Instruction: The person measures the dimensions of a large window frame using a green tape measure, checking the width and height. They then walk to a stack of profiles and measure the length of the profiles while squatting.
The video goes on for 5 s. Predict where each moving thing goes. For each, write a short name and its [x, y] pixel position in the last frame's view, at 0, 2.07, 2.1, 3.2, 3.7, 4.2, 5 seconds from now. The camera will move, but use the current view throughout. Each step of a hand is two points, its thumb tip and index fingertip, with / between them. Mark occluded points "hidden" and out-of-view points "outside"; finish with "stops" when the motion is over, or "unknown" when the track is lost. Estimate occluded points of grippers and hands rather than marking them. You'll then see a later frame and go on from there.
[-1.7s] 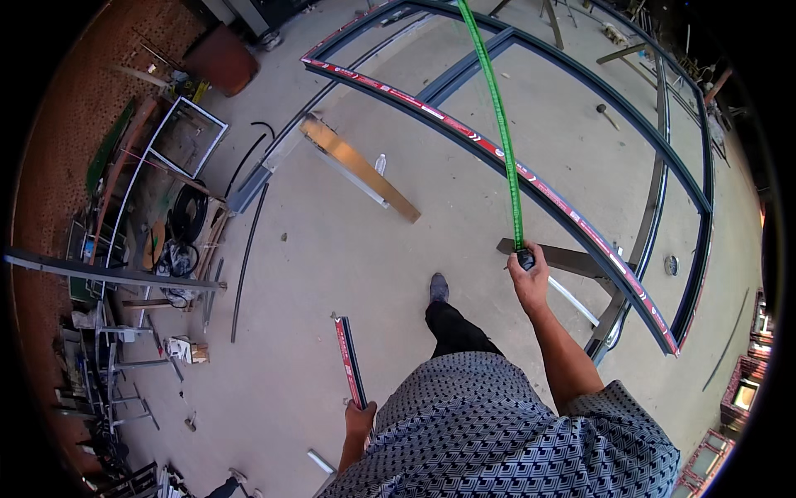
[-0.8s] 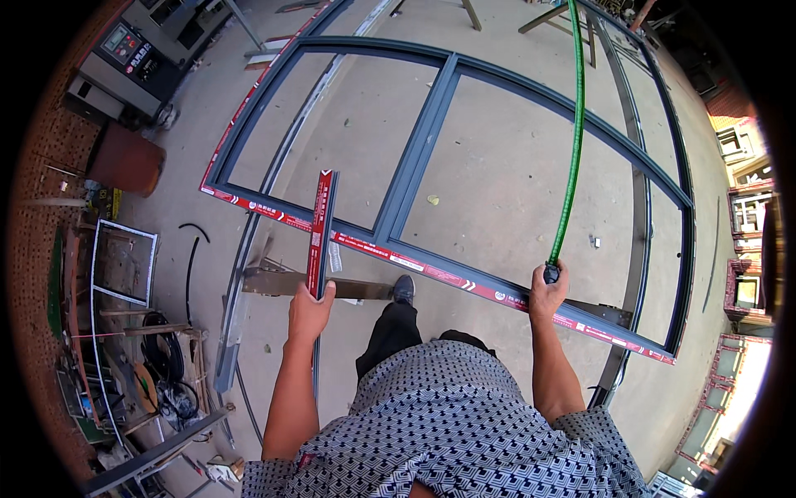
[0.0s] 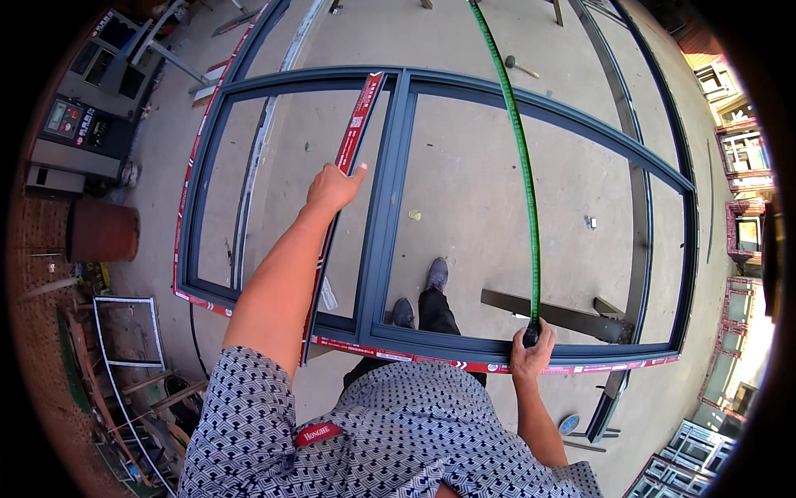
green tape measure: [531, 335] [536, 336] [537, 335] [528, 342] [537, 338] [542, 335] [552, 328]
short grey aluminium profile with red film: [338, 184] [359, 253] [360, 251] [362, 216] [362, 236] [355, 259] [340, 296]
left hand: [365, 171]/[336, 179] [380, 257]/[352, 260] [379, 257]/[352, 259] [370, 260]/[349, 262] [378, 253]/[366, 258] [376, 249]/[374, 252] [375, 236]/[376, 239]
right hand: [524, 332]/[541, 320] [525, 330]/[543, 321] [525, 330]/[544, 321] [522, 338]/[537, 326] [528, 331]/[545, 321] [532, 328]/[550, 319] [535, 322]/[557, 314]

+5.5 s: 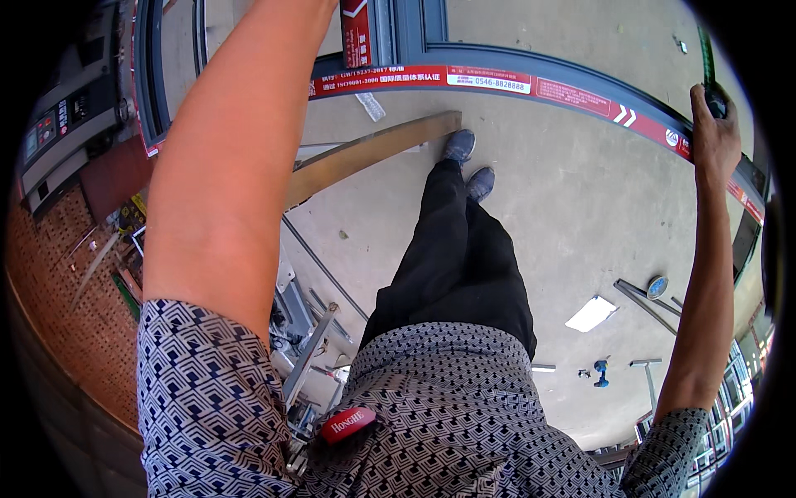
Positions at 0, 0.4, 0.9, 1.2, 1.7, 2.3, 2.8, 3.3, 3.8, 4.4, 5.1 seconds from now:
green tape measure: [715, 103] [708, 106] [630, 61] [632, 63] [636, 66] [645, 64] [643, 59] [641, 59] [639, 61] [636, 67] [647, 72]
short grey aluminium profile with red film: [357, 22] outside outside outside outside outside outside outside outside outside [143, 37]
left hand: outside outside outside outside outside outside outside outside outside outside [146, 46]/[158, 44]
right hand: [695, 85]/[716, 89] [695, 88]/[714, 88] [618, 45]/[648, 45] unknown

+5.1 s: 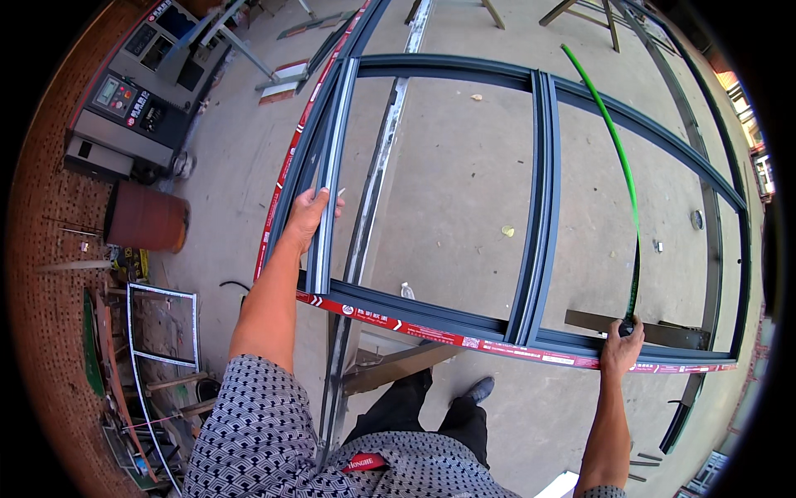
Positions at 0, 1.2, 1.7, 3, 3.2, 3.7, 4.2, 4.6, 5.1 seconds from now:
green tape measure: [627, 327] [643, 330] [648, 329] [650, 327] [645, 330] [631, 330] stops
short grey aluminium profile with red film: [327, 174] [284, 220] [278, 238] [289, 205] [294, 191] [305, 165] [307, 161] stops
left hand: [328, 188]/[335, 195] [308, 176]/[293, 161] [307, 175]/[292, 157] [295, 204]/[276, 190] [301, 203]/[277, 189] [295, 215]/[284, 192] [292, 219]/[287, 203] stops
right hand: [620, 321]/[634, 317] [629, 321]/[648, 322] [632, 320]/[652, 320] [636, 320]/[655, 320] [632, 321]/[650, 321] [625, 322]/[638, 319] stops

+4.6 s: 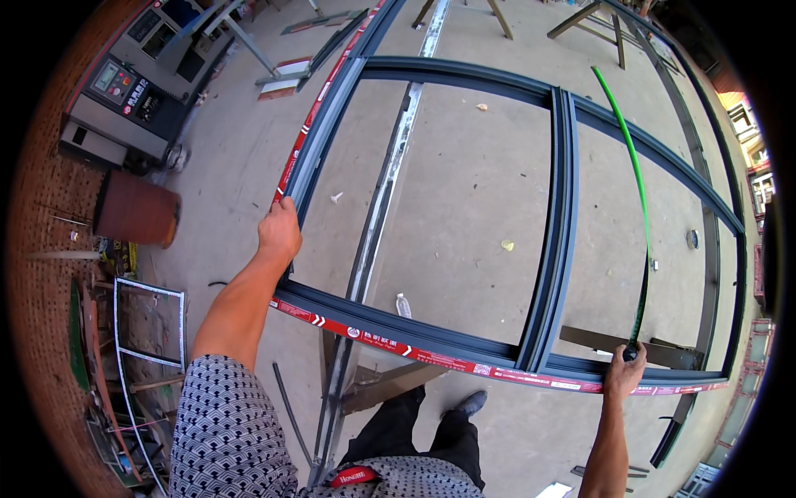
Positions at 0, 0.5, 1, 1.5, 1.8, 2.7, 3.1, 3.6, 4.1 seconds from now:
left hand: [289, 226]/[285, 209] [290, 225]/[286, 208] [279, 261]/[258, 236] [277, 258]/[258, 232] [283, 247]/[265, 228] [284, 231]/[275, 213] [286, 227]/[270, 210] [290, 224]/[272, 215] [307, 199]/[284, 190]

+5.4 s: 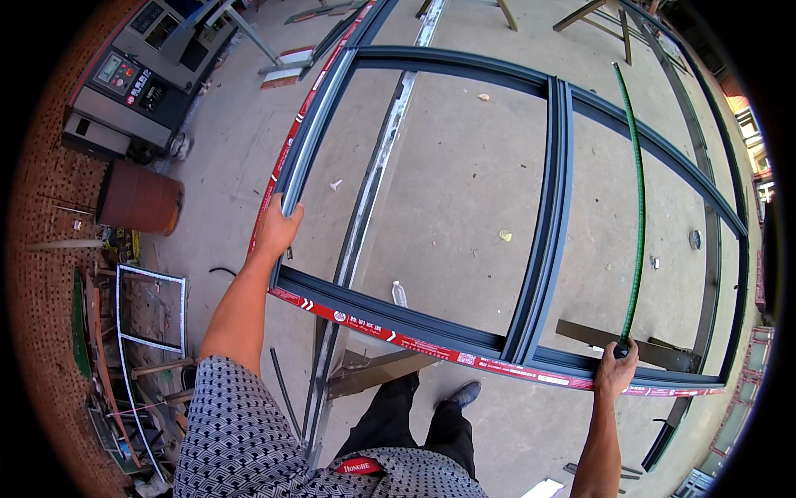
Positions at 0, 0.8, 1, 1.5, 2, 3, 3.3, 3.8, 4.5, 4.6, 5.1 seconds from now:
green tape measure: hidden [622, 351] [625, 349] [630, 347] [640, 347] [650, 348] [652, 349] [652, 345] [632, 352] stops
short grey aluminium profile with red film: [302, 156] [299, 154] [293, 159] [288, 177] [263, 250] [268, 254] [270, 255] [271, 256] [299, 162] [301, 161] [304, 157]
left hand: [298, 204]/[282, 197] [294, 196]/[276, 184] [294, 194]/[279, 186] [297, 189]/[280, 175] [295, 188]/[277, 166] [298, 188]/[280, 160] [298, 189]/[279, 159] [293, 207]/[280, 164] [279, 233]/[273, 191] stops

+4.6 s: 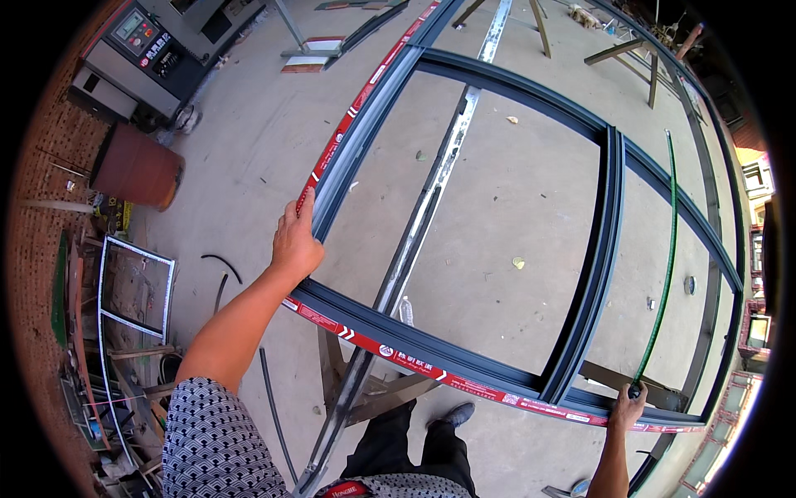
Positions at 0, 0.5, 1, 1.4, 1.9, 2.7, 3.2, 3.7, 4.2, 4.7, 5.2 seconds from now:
short grey aluminium profile with red film: [345, 158] [347, 154] [347, 151] [347, 150] [343, 164] [330, 179] [336, 152] [338, 134] [330, 141] [572, 235] [589, 258]
left hand: [308, 239]/[307, 189] [309, 240]/[305, 187] [312, 238]/[301, 186] [317, 230]/[298, 186] [327, 218]/[295, 189] [325, 209]/[296, 181] [322, 208]/[294, 177] [306, 213]/[293, 181] [307, 207]/[296, 201] [558, 301]/[525, 292] [575, 324]/[549, 312]

